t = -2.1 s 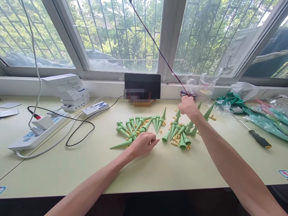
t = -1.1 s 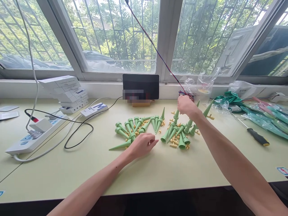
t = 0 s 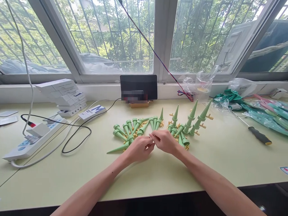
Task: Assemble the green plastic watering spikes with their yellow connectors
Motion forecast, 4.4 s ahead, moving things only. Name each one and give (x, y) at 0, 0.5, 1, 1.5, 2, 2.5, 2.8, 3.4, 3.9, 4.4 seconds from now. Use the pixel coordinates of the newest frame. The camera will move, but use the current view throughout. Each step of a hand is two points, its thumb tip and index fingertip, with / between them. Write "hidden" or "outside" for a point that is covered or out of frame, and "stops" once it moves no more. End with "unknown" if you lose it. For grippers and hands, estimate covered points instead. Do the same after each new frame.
green plastic watering spike: (119, 149) (119, 149) (119, 149) (122, 146) (123, 147) (122, 146) (124, 152) (124, 152) (147, 122) (146, 126)
left hand: (153, 144)/(148, 150) (158, 147)/(154, 153) (140, 151)/(139, 156) (120, 150)/(124, 144) (123, 150)/(123, 148) (122, 150)/(121, 148) (128, 154)/(126, 150) (125, 153)/(122, 155) (153, 124)/(148, 131) (152, 128)/(148, 136)
right hand: (152, 135)/(158, 142) (153, 132)/(160, 138) (150, 135)/(156, 142) (145, 143)/(151, 148) (143, 147)/(144, 151) (139, 154)/(140, 157) (139, 153)/(141, 158) (142, 149)/(142, 154) (150, 135)/(149, 127) (152, 133)/(149, 131)

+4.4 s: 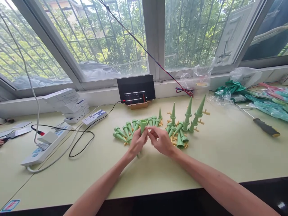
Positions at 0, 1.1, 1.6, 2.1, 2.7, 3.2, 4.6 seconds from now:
left hand: (148, 128)/(145, 136) (149, 127)/(145, 137) (135, 122)/(145, 136) (136, 121)/(143, 141) (140, 123)/(144, 141) (140, 123)/(145, 141) (142, 125)/(147, 140)
right hand: (148, 134)/(145, 131) (150, 132)/(148, 133) (150, 131)/(148, 133) (151, 131)/(149, 132) (151, 132)/(148, 133) (151, 131)/(149, 131) (150, 134)/(151, 133)

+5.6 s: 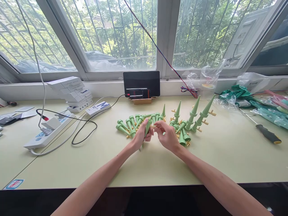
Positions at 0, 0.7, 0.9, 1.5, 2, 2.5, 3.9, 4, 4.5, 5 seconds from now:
left hand: (148, 118)/(151, 134) (150, 119)/(151, 130) (151, 120)/(150, 128) (152, 121)/(150, 129) (149, 119)/(149, 127) (150, 120)/(149, 128) (151, 120)/(150, 128) (150, 120)/(150, 127) (149, 120)/(151, 127) (148, 120)/(149, 129)
right hand: (156, 127)/(154, 127) (157, 126)/(154, 126) (157, 125)/(154, 126) (157, 125)/(155, 126) (156, 125)/(154, 125) (156, 125)/(156, 126) (158, 123)/(158, 129) (156, 124)/(157, 127) (156, 125)/(157, 130) (157, 124)/(158, 133)

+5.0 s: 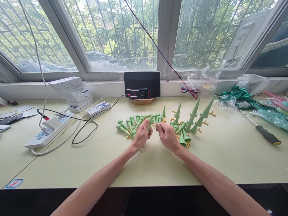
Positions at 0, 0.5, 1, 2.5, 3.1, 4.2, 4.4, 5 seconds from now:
green plastic watering spike: (149, 127) (147, 127) (148, 128) (149, 127) (150, 124) (153, 123) (158, 118) (157, 117)
left hand: (149, 120)/(149, 129) (148, 119)/(147, 127) (149, 120)/(149, 127) (151, 121)/(151, 127) (152, 121)/(155, 122) (152, 122)/(157, 121) (152, 123)/(159, 124) (153, 122)/(154, 119)
right hand: (157, 125)/(158, 133) (155, 127)/(154, 124) (155, 127)/(155, 129) (154, 128)/(154, 131) (154, 128)/(155, 134) (157, 125)/(159, 133) (158, 123)/(160, 131) (158, 123)/(158, 130)

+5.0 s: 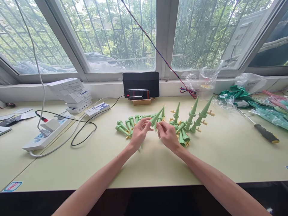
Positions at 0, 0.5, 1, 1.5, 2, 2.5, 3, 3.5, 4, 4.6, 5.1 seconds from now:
green plastic watering spike: (156, 118) (153, 121) (149, 127) (150, 126) (152, 123) (153, 123) (157, 119) (157, 119) (154, 122) (149, 126) (147, 130)
small yellow connector valve: (157, 123) (155, 125) (153, 126) (154, 126) (155, 126) (156, 125) (157, 125) (158, 124) (156, 125) (154, 126) (152, 128)
left hand: (152, 123)/(153, 119) (151, 123)/(152, 120) (148, 120)/(151, 120) (151, 123)/(153, 119) (153, 125)/(153, 119) (151, 124)/(152, 120) (151, 123)/(152, 122) (150, 123)/(154, 121) (145, 120)/(153, 120) (145, 118)/(148, 120) (150, 120)/(151, 127)
right hand: (157, 124)/(157, 131) (155, 126)/(157, 133) (154, 127)/(156, 136) (154, 127)/(156, 135) (154, 127)/(158, 135) (155, 125)/(158, 134) (157, 124)/(158, 132) (157, 124)/(158, 132) (156, 125)/(157, 133) (153, 127)/(158, 136) (153, 129)/(157, 137)

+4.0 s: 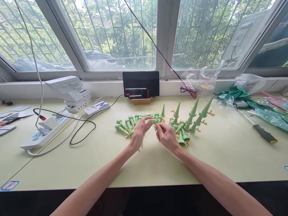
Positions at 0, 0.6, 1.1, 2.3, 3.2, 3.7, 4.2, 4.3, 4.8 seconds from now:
green plastic watering spike: (154, 121) (149, 126) (147, 129) stops
small yellow connector valve: (156, 125) (154, 126) (152, 127) stops
left hand: (145, 119)/(153, 119) (145, 117)/(148, 119) (150, 120)/(151, 127) stops

